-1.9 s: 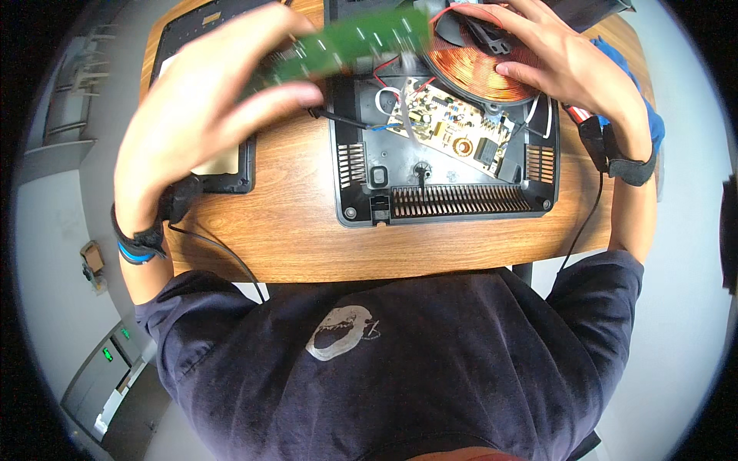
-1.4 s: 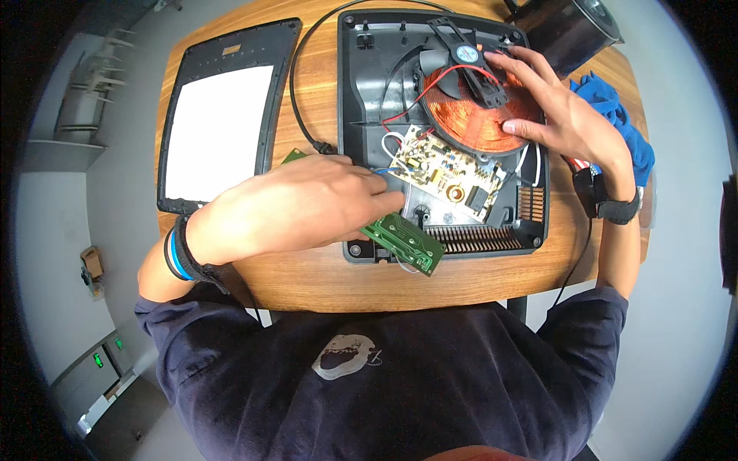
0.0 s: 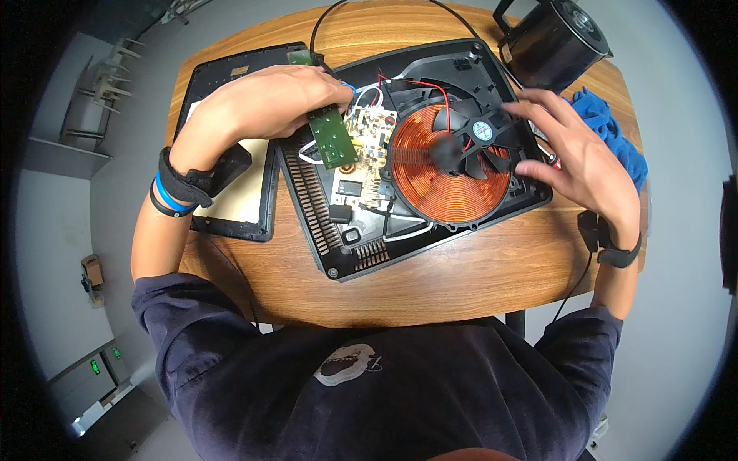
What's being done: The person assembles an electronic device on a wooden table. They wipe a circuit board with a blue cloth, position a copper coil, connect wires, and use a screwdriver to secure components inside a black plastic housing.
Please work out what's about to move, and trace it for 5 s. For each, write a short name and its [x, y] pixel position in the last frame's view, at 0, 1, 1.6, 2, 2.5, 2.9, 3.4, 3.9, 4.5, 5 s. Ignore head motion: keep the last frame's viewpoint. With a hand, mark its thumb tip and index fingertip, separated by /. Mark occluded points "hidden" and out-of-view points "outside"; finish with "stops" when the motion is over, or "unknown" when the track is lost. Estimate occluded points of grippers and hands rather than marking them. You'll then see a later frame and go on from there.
long green and orange control board: [323, 113] [317, 120] [291, 98] [368, 80] [463, 24] [508, 107] [513, 200] [520, 213] [567, 131] [503, 103]
black cooling fan: [480, 133] [474, 157] [462, 159] [476, 156] [476, 156] [476, 156] [484, 156] [494, 169] [413, 164] [324, 165]
left hand: [301, 111]/[330, 104] [302, 122]/[338, 110] [286, 116]/[322, 102] [352, 142]/[391, 129] [378, 59]/[426, 38] [370, 59]/[420, 50] [491, 168]/[492, 136] [499, 172]/[484, 136] unknown
right hand: [527, 173]/[511, 114] [468, 143]/[445, 96] [454, 141]/[430, 102] [440, 114]/[414, 46] [541, 13]/[527, 7] [557, 93]/[546, 70] [539, 223]/[551, 192] [550, 238]/[555, 211] [601, 140]/[594, 110] [536, 144]/[522, 125]

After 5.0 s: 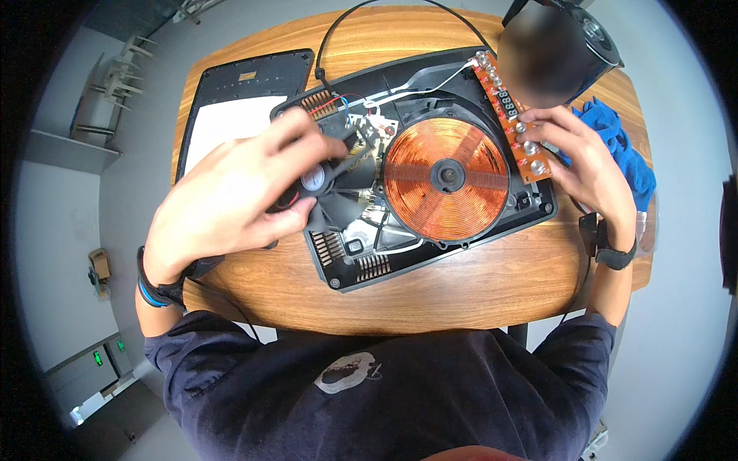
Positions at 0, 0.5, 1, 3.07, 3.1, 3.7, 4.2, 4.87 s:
long green and orange control board: [510, 113] [510, 128] [505, 118] [480, 90] stops
black cooling fan: [323, 179] [339, 200] [336, 193] [336, 191] [336, 191] [336, 190] [338, 190] [301, 125]
left hand: [297, 202]/[330, 151] [310, 217]/[343, 191] [302, 200]/[343, 168] [306, 185]/[322, 170] [306, 185]/[323, 170] [310, 183]/[324, 168] [312, 184]/[328, 167] [271, 148]/[296, 111]
right hand: [543, 156]/[529, 136] [541, 170]/[539, 159] [512, 171]/[499, 113] [501, 227]/[447, 166] [501, 227]/[448, 166] [504, 228]/[449, 167] [506, 226]/[450, 167] [517, 228]/[451, 167]

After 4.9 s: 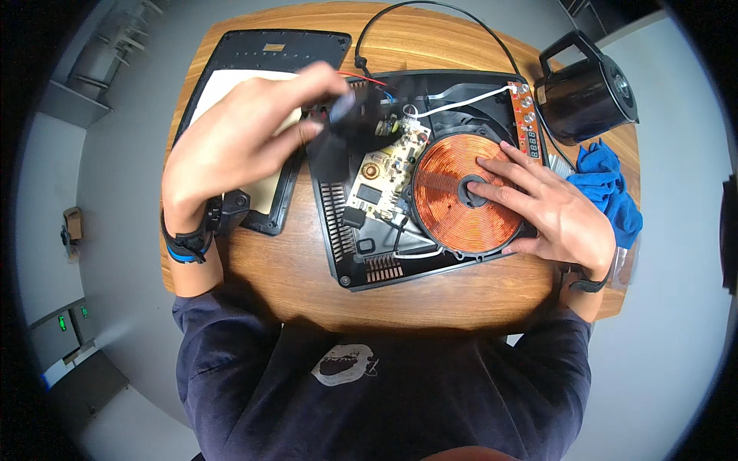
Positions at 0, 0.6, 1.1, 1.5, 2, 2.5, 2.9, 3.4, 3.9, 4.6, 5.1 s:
black cooling fan: [346, 115] [410, 89] [342, 5] [340, 9] [399, 49] [405, 37] [381, 23] [393, 84] [368, 14] [502, 45] [513, 121]
round copper coil: [470, 191] [472, 192] [473, 191] [473, 191] [470, 198] [496, 161] [428, 106] [374, 149] [434, 208] [407, 209] [412, 206]
left hand: [303, 131]/[342, 99] [365, 102]/[391, 83] [270, 36]/[299, 4] [280, 38]/[307, 6] [325, 72]/[355, 37] [319, 63]/[355, 28] [298, 42]/[337, 6] [353, 98]/[390, 64] [330, 24]/outside [450, 39]/[481, 20] [467, 122]/[500, 109]
right hand: [519, 250]/[476, 186] [506, 216]/[490, 150] [496, 227]/[473, 146] [493, 211]/[477, 141] [495, 179]/[492, 133] [536, 122]/[518, 109] [481, 77]/[461, 74] [434, 152]/[427, 150] [493, 185]/[478, 184] [464, 212]/[446, 183] [524, 162]/[528, 108]

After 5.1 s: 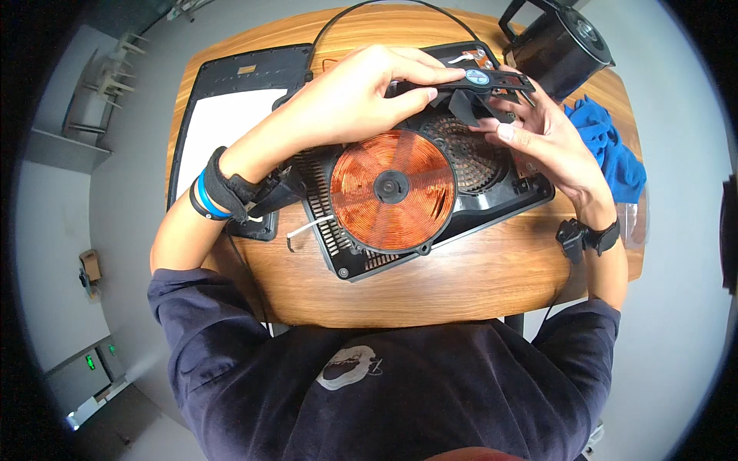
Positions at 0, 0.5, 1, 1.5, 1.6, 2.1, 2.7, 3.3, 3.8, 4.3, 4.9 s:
black cooling fan: [476, 86] [462, 115] [468, 122] [479, 130] [483, 135] [477, 147] [474, 143] [467, 144] [467, 146] [467, 145] [475, 143]
round copper coil: [392, 188] [392, 188] [394, 189] [382, 195] [381, 196] [387, 197] [386, 198] [391, 198] stops
left hand: [428, 96]/[460, 77] [420, 132]/[450, 101] [404, 157]/[410, 129] [380, 162]/[389, 128] [377, 161]/[385, 128] [372, 215]/[412, 154] [355, 212]/[406, 167] [365, 214]/[387, 196] [365, 213]/[391, 194] [368, 206]/[412, 132] [370, 211]/[398, 157]
right hand: [496, 124]/[493, 72] [487, 133]/[473, 95] [486, 138]/[478, 102] [492, 149]/[495, 114] [495, 152]/[501, 119] [486, 168]/[485, 124] [481, 165]/[472, 124] [493, 199]/[467, 125] [502, 199]/[460, 128] [501, 199]/[461, 127] [500, 196]/[465, 124]

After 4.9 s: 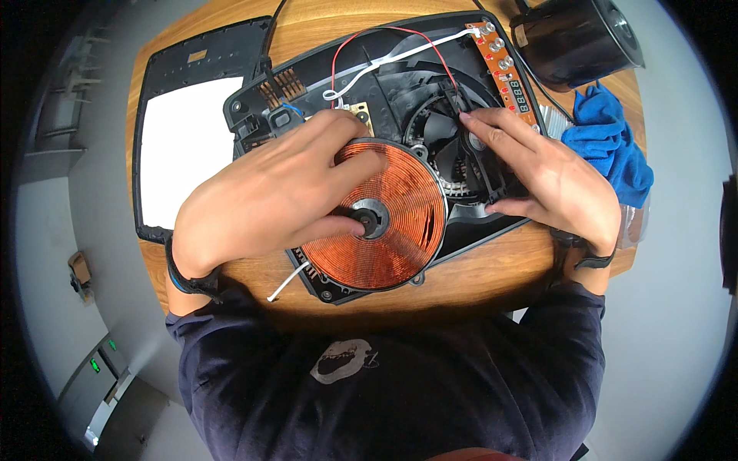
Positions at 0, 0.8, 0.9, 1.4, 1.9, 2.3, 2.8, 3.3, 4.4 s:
left hand: [346, 229]/[377, 165] [346, 234]/[372, 171] [346, 235]/[371, 171] [345, 235]/[368, 169] [343, 234]/[366, 166] [345, 234]/[364, 166] [342, 232]/[364, 165] [351, 221]/[368, 189] [347, 217]/[363, 202]
right hand: [498, 203]/[463, 120] [492, 203]/[458, 133] [492, 204]/[458, 132] [493, 206]/[455, 136] [510, 192]/[464, 142] [506, 190]/[467, 151] [497, 180]/[470, 148] stops

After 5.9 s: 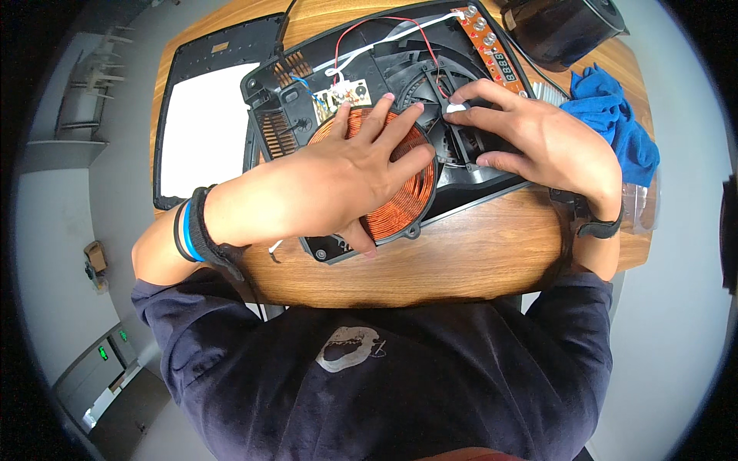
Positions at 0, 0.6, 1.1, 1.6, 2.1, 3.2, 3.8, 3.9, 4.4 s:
black plastic cooker housing: [394, 127] [394, 127] [393, 124] [380, 113] [390, 92] stops
black cooling fan: [454, 113] [455, 113] [454, 112] [430, 99] stops
round copper coil: [369, 173] [369, 170] [364, 138] [328, 120] [331, 102] stops
clear plastic screw tray: [640, 207] [640, 207] [640, 207] [640, 207] [640, 207] [635, 206] [606, 205] stops
left hand: [358, 236]/[417, 151] [362, 233]/[418, 142] [369, 199]/[409, 98] [317, 178]/[380, 86] [369, 200]/[413, 136] [370, 174]/[418, 146] [359, 173]/[420, 144] [360, 173]/[420, 144] [373, 176]/[418, 145]
right hand: [488, 157]/[456, 115] [490, 156]/[464, 113] [490, 156]/[464, 114] [489, 159]/[466, 126] [495, 103]/[500, 97] [637, 182]/[641, 188] [603, 189]/[604, 177] [603, 190]/[604, 179] [612, 196]/[613, 191]

